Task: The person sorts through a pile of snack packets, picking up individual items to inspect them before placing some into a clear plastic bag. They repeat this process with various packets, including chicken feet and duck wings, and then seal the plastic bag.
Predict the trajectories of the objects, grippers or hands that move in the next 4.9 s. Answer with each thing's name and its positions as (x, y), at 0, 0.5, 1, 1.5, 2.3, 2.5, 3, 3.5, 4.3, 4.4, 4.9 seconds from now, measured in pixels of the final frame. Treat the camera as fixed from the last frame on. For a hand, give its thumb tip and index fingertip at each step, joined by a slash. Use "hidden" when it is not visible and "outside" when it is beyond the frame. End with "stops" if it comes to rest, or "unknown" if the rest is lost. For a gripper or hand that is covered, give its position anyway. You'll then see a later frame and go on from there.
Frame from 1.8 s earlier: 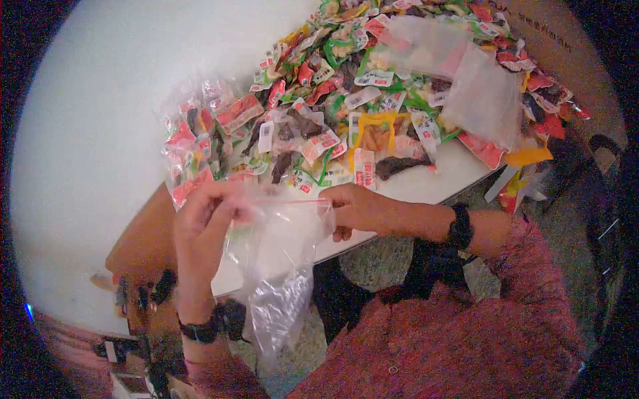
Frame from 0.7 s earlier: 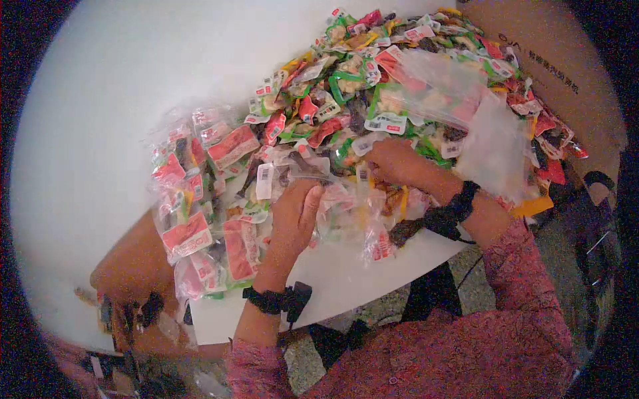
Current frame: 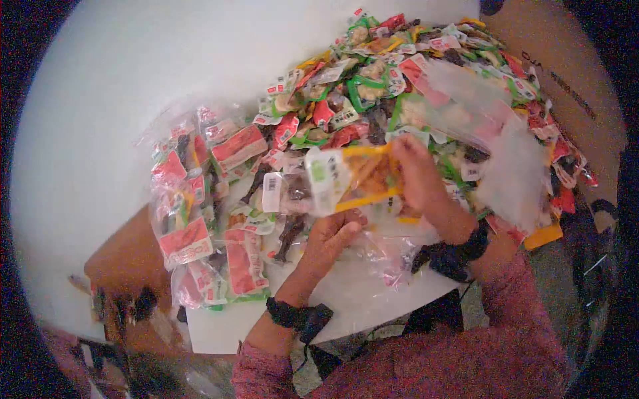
clear zip plastic bag: (369, 254) (343, 280) (339, 280) (339, 293) (340, 285) (335, 284) (339, 288) stops
yellow-edged chicken wing packet: (354, 178) (355, 231) (355, 223) (364, 223) (361, 223) stops
left hand: (356, 222)/(359, 219) (341, 213)/(346, 208) (338, 219)/(346, 214) (350, 224)/(356, 232) (327, 210)/(348, 218) (332, 210)/(349, 210) (332, 211)/(346, 210) (328, 209)/(346, 208) (332, 213)/(347, 213) stops
right hand: (397, 143)/(393, 149) (357, 207)/(358, 209) (366, 186)/(362, 194) (365, 189)/(361, 188) (366, 188)/(363, 186) (365, 188)/(374, 194) (367, 186)/(373, 192) (367, 189)/(372, 192) (369, 181)/(371, 187) stops

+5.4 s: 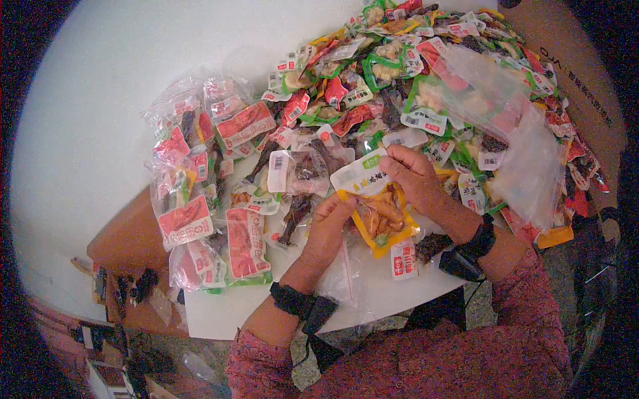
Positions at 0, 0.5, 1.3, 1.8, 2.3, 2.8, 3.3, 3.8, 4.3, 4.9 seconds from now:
yellow-edged chicken wing packet: (374, 201) (375, 201) (374, 188) (365, 180) (375, 205) (374, 202) (374, 202) stops
left hand: (348, 198)/(361, 196) (353, 197)/(364, 194) (378, 224)/(385, 208) (352, 201)/(363, 198) (363, 210)/(383, 219) (356, 197)/(368, 195) (351, 195)/(367, 191) (353, 198)/(366, 192) (353, 198)/(367, 193) (358, 206)/(367, 194)
right hand: (383, 163)/(384, 167) (382, 164)/(384, 171) (390, 151)/(384, 153) (383, 164)/(367, 137) (391, 172)/(374, 163) (383, 160)/(382, 161) (388, 156)/(383, 159) (392, 150)/(383, 157) (385, 163)/(375, 158) (384, 161)/(372, 159)

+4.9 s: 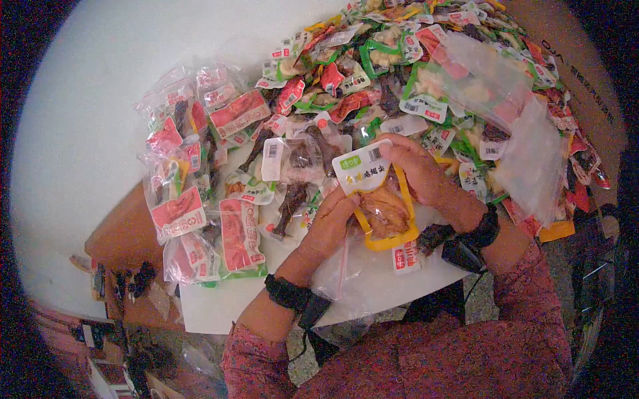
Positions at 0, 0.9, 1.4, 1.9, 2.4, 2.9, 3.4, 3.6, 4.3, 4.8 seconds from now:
clear zip plastic bag: (345, 279) (368, 263) (394, 271) (378, 262) (370, 249) (356, 214) (378, 244) stops
yellow-edged chicken wing packet: (376, 195) (388, 156) (378, 156) (376, 205) (353, 217) (368, 254) (367, 251) (363, 256) (358, 263) (363, 257)
left hand: (355, 195)/(365, 182) (347, 205)/(355, 186) (380, 210)/(367, 199) (356, 183)/(342, 179) (364, 180)/(348, 180) (307, 124)/(298, 127) (374, 221)/(373, 209) (384, 220)/(381, 209) (381, 221)/(376, 211) (378, 208)/(377, 194)
right hand: (383, 148)/(370, 146) (406, 124)/(398, 114) (403, 127)/(392, 111) (385, 170)/(365, 160) (376, 187)/(353, 163) (379, 171)/(363, 170) (397, 141)/(386, 131) (391, 154)/(378, 130) (379, 148)/(372, 128) (398, 98)/(402, 101)

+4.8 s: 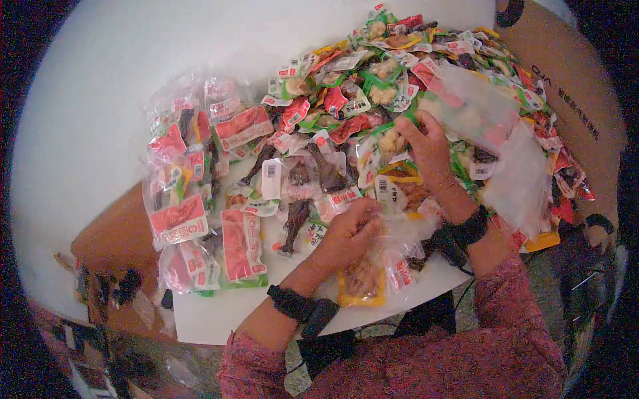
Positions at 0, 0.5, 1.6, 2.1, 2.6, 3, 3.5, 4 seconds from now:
clear zip plastic bag: (376, 254) (368, 259) stops
small green-edged packet of pale chunks: (384, 147) (358, 199) (378, 213) stops
left hand: (379, 222)/(377, 210) (345, 200)/(360, 202) (355, 205)/(364, 208) (359, 209)/(366, 204) (363, 218)/(367, 207) stops
right hand: (400, 122)/(403, 125) (372, 164)/(363, 162) (374, 178)/(366, 174) (375, 178)/(363, 176) (375, 176)/(366, 174) (375, 174)/(369, 174) (375, 174)/(370, 177) (375, 174)/(371, 181)

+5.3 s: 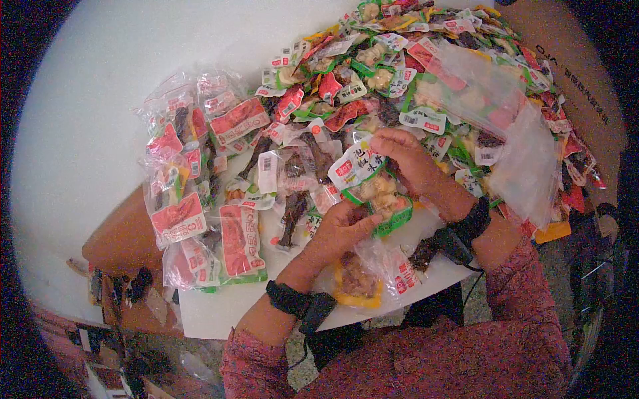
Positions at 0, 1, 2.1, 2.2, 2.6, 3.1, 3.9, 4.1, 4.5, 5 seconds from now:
clear zip plastic bag: (367, 259) (371, 259) (371, 258) (372, 258) (371, 259) (371, 261) (369, 246) (366, 247) (359, 245) (366, 249)
small green-edged packet of pale chunks: (371, 186) (368, 171) (370, 163) (372, 164) (368, 166) (369, 166) (368, 141) (367, 152) (350, 160) (358, 234)
left hand: (379, 221)/(380, 204) (370, 209)/(350, 169) (361, 204)/(365, 198) (360, 204)/(365, 196) (361, 207)/(365, 188) (364, 207)/(369, 189) (343, 192)/(346, 183) (339, 191)/(338, 185) (334, 188)/(329, 185) (332, 187)/(328, 183)
right hand: (374, 144)/(366, 144) (367, 147)/(368, 123) (382, 133)/(367, 139) (386, 129)/(369, 136) (388, 131)/(372, 137) (387, 131)/(370, 134) (393, 122)/(385, 108) (385, 131)/(375, 109) (375, 149)/(361, 133) (363, 205)/(343, 196)

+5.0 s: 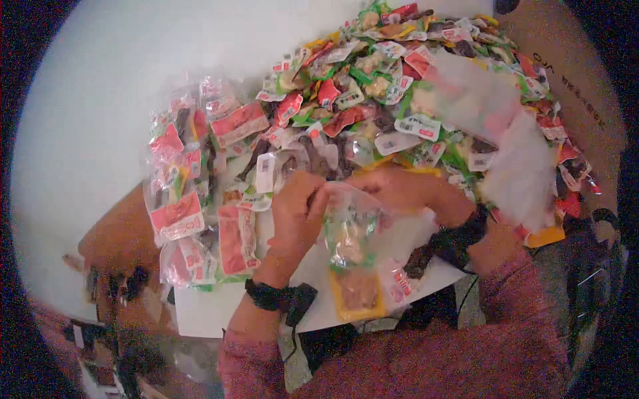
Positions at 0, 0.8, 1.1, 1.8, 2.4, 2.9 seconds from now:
clear zip plastic bag: (359, 249) (356, 256) (353, 259) (348, 264) (353, 270) (353, 273)
yellow-edged chicken wing packet: (356, 281) (352, 293) (349, 294) (349, 299) (351, 306) (351, 308)
small green-edged packet of pale chunks: (351, 234) (345, 245) (341, 248) (343, 250) (349, 255) (348, 259)
long green-edged chicken wing packet: (422, 110) (422, 110) (422, 110) (368, 153) (356, 156) (358, 192)
left hand: (327, 188)/(323, 185) (349, 204)/(345, 196) (347, 208)/(344, 196) (333, 188)/(331, 179) (337, 188)/(346, 184) (333, 190)/(343, 185)
right hand: (357, 206)/(338, 198) (361, 186)/(355, 177) (418, 124)/(414, 113) (384, 128)/(378, 124) (376, 136)/(357, 127) (355, 179)/(344, 172)

